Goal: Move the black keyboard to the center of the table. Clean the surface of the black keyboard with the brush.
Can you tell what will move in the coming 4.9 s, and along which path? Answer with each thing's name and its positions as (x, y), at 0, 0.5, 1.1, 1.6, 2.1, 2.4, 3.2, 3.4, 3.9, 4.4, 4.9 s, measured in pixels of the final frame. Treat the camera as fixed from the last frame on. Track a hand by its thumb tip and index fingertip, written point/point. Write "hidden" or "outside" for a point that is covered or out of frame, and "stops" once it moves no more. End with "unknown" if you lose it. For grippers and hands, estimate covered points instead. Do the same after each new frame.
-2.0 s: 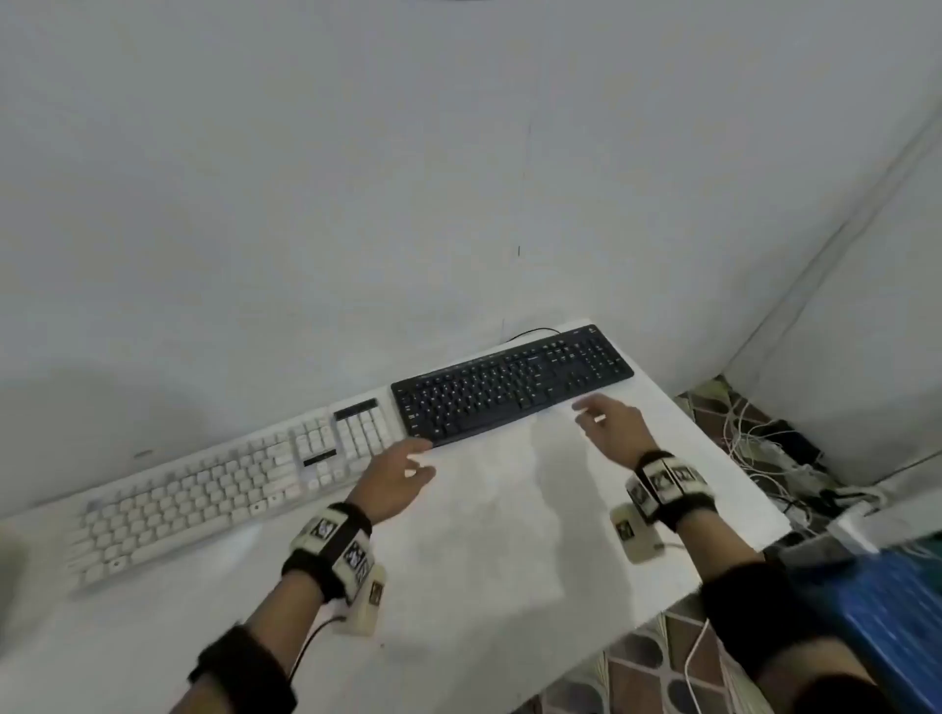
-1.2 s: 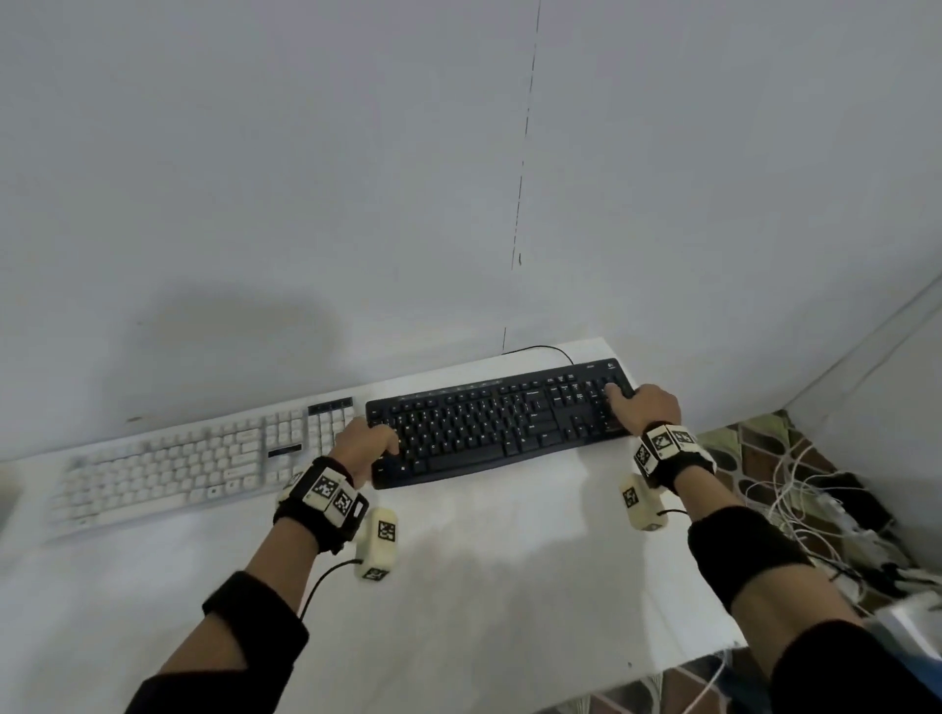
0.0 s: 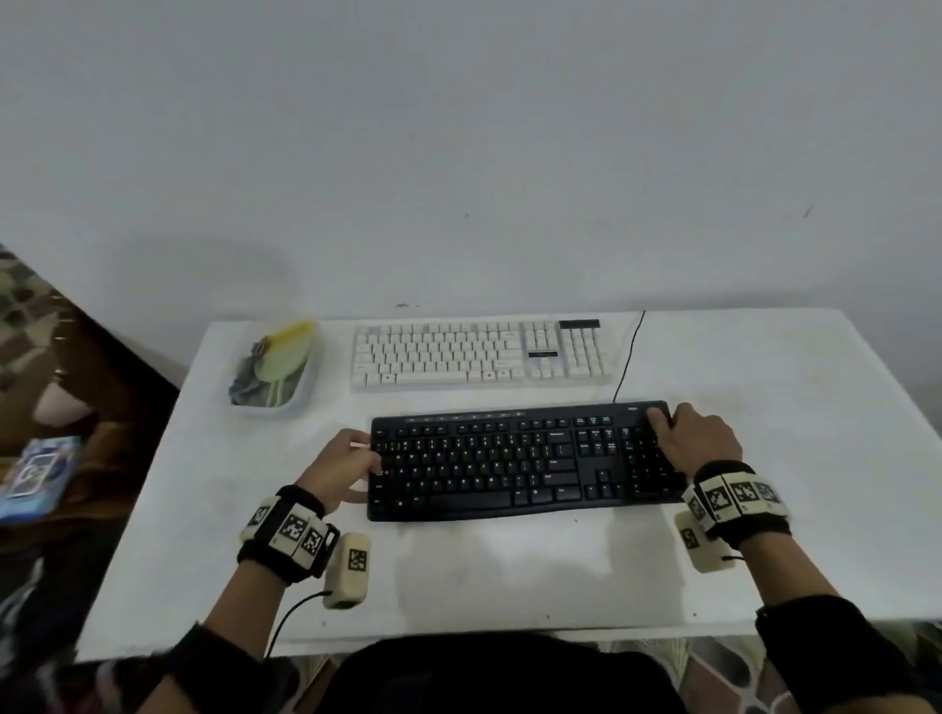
black keyboard: (524, 459) (530, 470) (502, 474) (502, 474) (502, 474) (502, 474) (509, 472) (518, 473) (536, 433) stops
green hand brush with yellow bristles: (286, 353) (286, 353) (286, 353) (286, 353) (301, 425) (290, 419) (584, 418) (599, 424) (631, 372) (434, 353) (458, 352)
clear plastic tub with gray cloth: (275, 369) (275, 369) (277, 379) (289, 460) (281, 459) (282, 454) (285, 443) stops
left hand: (372, 468)/(375, 446) (379, 459)/(386, 451) (292, 418)/(274, 419) (315, 520)/(289, 518) (312, 510)/(252, 494) (311, 502)/(249, 484) (392, 447)/(382, 454) (389, 453)/(398, 451) (390, 418)/(404, 407) (392, 409)/(403, 388) (396, 409)/(403, 387)
right hand: (654, 410)/(683, 430) (643, 412)/(670, 432) (477, 410)/(493, 409) (454, 420)/(463, 413) (288, 475)/(282, 467) (301, 438)/(271, 435) (610, 389)/(623, 398) (632, 401)/(643, 408) (672, 350)/(680, 355) (450, 332)/(446, 317) (468, 323)/(464, 307)

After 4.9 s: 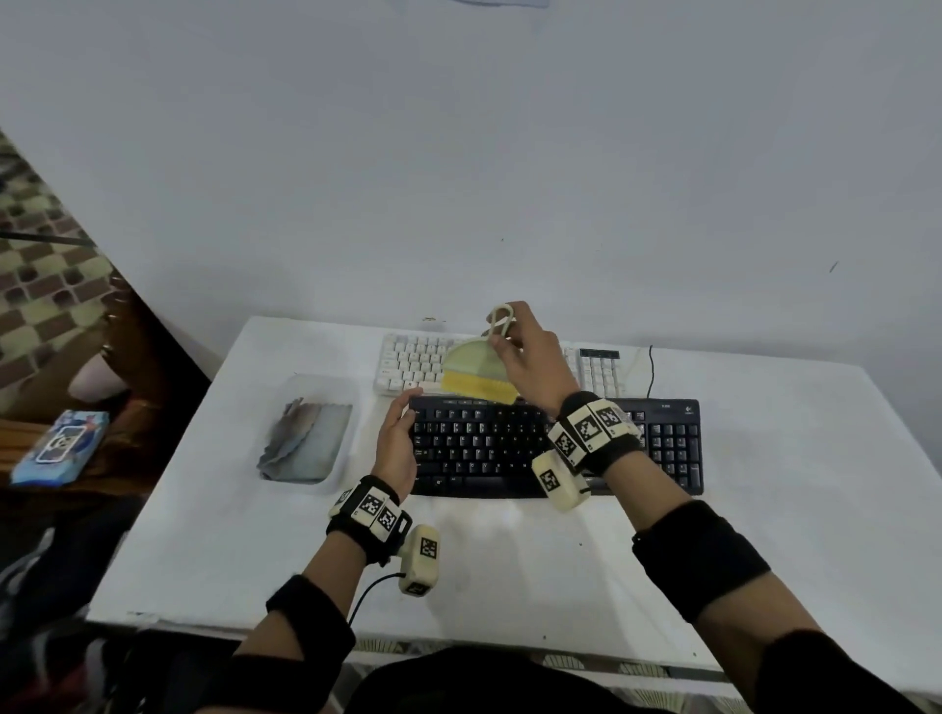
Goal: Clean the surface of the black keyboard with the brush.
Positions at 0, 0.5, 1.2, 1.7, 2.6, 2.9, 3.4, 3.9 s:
green hand brush with yellow bristles: (480, 367) (514, 366) (518, 363) (474, 411) (497, 415) (495, 414) (468, 399) (448, 391)
left hand: (416, 414)/(425, 393) (414, 413)/(424, 392) (410, 412)/(423, 392) (408, 392)/(431, 391) (421, 395)/(437, 398) (418, 397)/(435, 398) (392, 391)/(424, 394) (369, 398)/(416, 407)
right hand: (496, 337)/(494, 321) (531, 337)/(530, 323) (536, 340)/(536, 326) (497, 439)/(468, 427) (521, 444)/(497, 438) (520, 444)/(498, 436) (490, 402)/(483, 387) (460, 362)/(451, 336)

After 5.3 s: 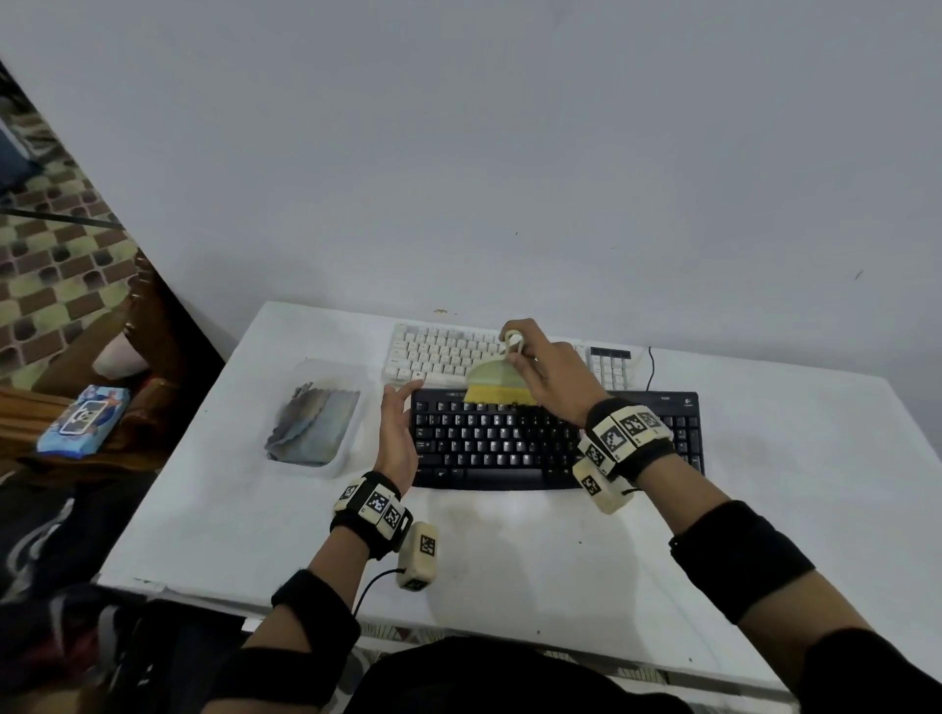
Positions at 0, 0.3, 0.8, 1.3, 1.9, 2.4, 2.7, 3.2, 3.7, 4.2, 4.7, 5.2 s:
green hand brush with yellow bristles: (499, 378) (536, 371) (554, 367) (557, 368) (592, 368) (611, 376) (586, 370) (620, 370) (658, 368) (656, 373) (591, 374) (447, 410)
left hand: (390, 385)/(428, 383) (408, 379)/(432, 381) (421, 381)/(437, 383) (421, 390)/(431, 379) (419, 392)/(429, 383) (419, 392)/(429, 382) (420, 393)/(428, 382) (421, 392)/(429, 380) (420, 393)/(428, 381) (420, 394)/(431, 382) (429, 399)/(443, 384) (384, 378)/(439, 388)
right hand: (512, 356)/(507, 335) (553, 343)/(552, 325) (574, 340)/(573, 324) (578, 340)/(575, 322) (614, 343)/(613, 325) (624, 345)/(632, 332) (601, 338)/(610, 325) (641, 337)/(650, 325) (681, 339)/(693, 324) (677, 346)/(687, 333) (605, 355)/(605, 346) (446, 442)/(428, 435)

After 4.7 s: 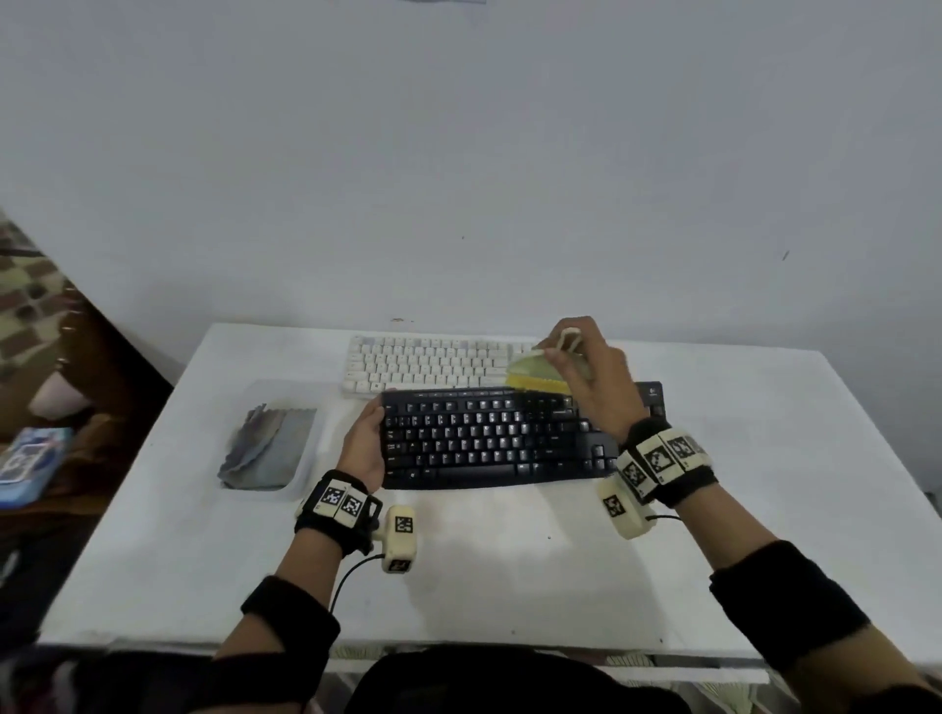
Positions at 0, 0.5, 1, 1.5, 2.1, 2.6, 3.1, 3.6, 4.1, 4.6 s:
green hand brush with yellow bristles: (540, 371) (403, 420) (399, 425) (395, 426) (453, 424) (438, 418) (493, 418) (498, 416) (532, 416) (570, 412)
left hand: (387, 409)/(400, 394) (337, 392)/(396, 398) (346, 393)/(394, 399) (346, 395)/(396, 399) (377, 396)/(404, 398) (372, 396)/(403, 399) (375, 396)/(403, 397) (377, 395)/(404, 396) (378, 395)/(403, 397) (385, 410)/(395, 402)
right hand: (552, 351)/(552, 342) (404, 452)/(385, 447) (409, 450)/(395, 448) (404, 453)/(388, 450) (467, 450)/(458, 448) (444, 449)/(435, 441) (505, 448)/(501, 444) (506, 443)/(505, 439) (547, 436)/(547, 435) (589, 433)/(587, 432)

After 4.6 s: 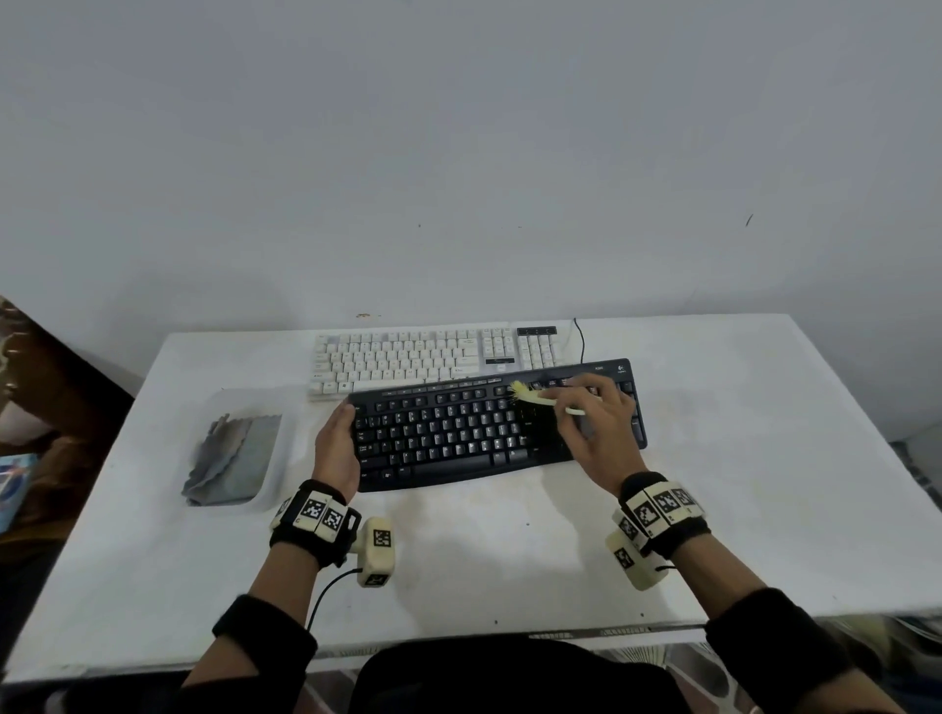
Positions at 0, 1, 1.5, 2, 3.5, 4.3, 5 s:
green hand brush with yellow bristles: (539, 397) (519, 405) (529, 403) (567, 397) (366, 424) (374, 393) (398, 382)
left hand: (353, 410)/(364, 400) (358, 403)/(372, 401) (358, 402)/(374, 402) (358, 401)/(374, 403) (325, 399)/(365, 398) stops
right hand: (559, 418)/(557, 417) (530, 423)/(524, 418) (543, 419)/(538, 415) (585, 412)/(581, 407) (364, 449)/(364, 436) (365, 367)/(371, 367) (395, 351)/(398, 350)

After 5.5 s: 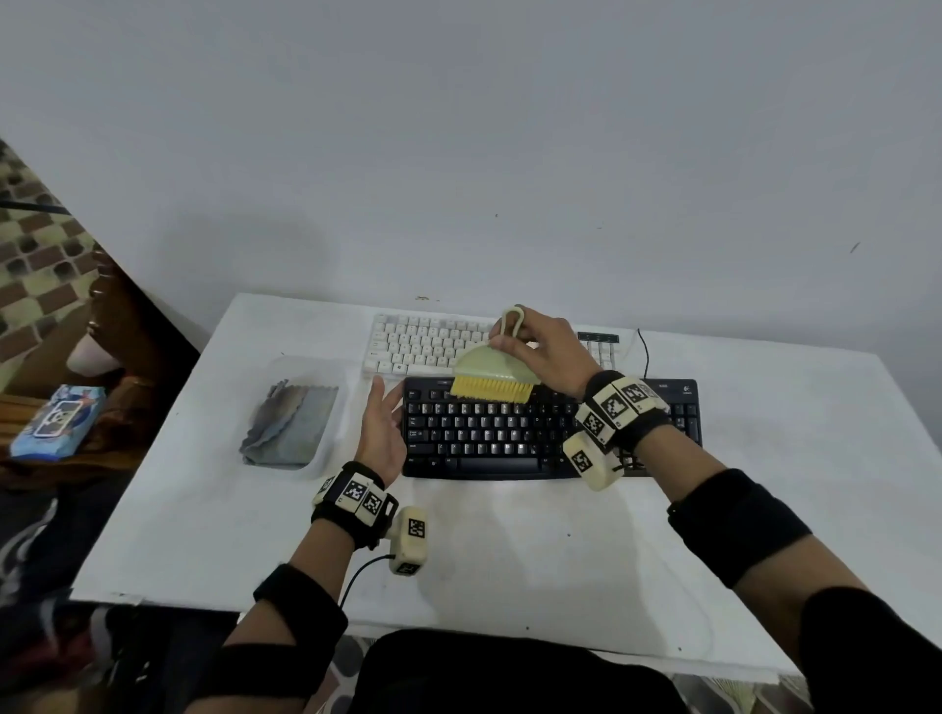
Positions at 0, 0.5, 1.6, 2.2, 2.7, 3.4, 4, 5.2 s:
green hand brush with yellow bristles: (495, 371) (512, 373) (574, 378) (601, 376) (620, 377) (629, 377) (648, 381) (681, 381)
right hand: (496, 340)/(503, 340) (514, 340)/(519, 340) (584, 350)/(585, 348) (604, 340)/(608, 340) (632, 342)/(633, 342) (642, 347)/(644, 346) (659, 353)/(664, 354) (694, 349)/(708, 355)

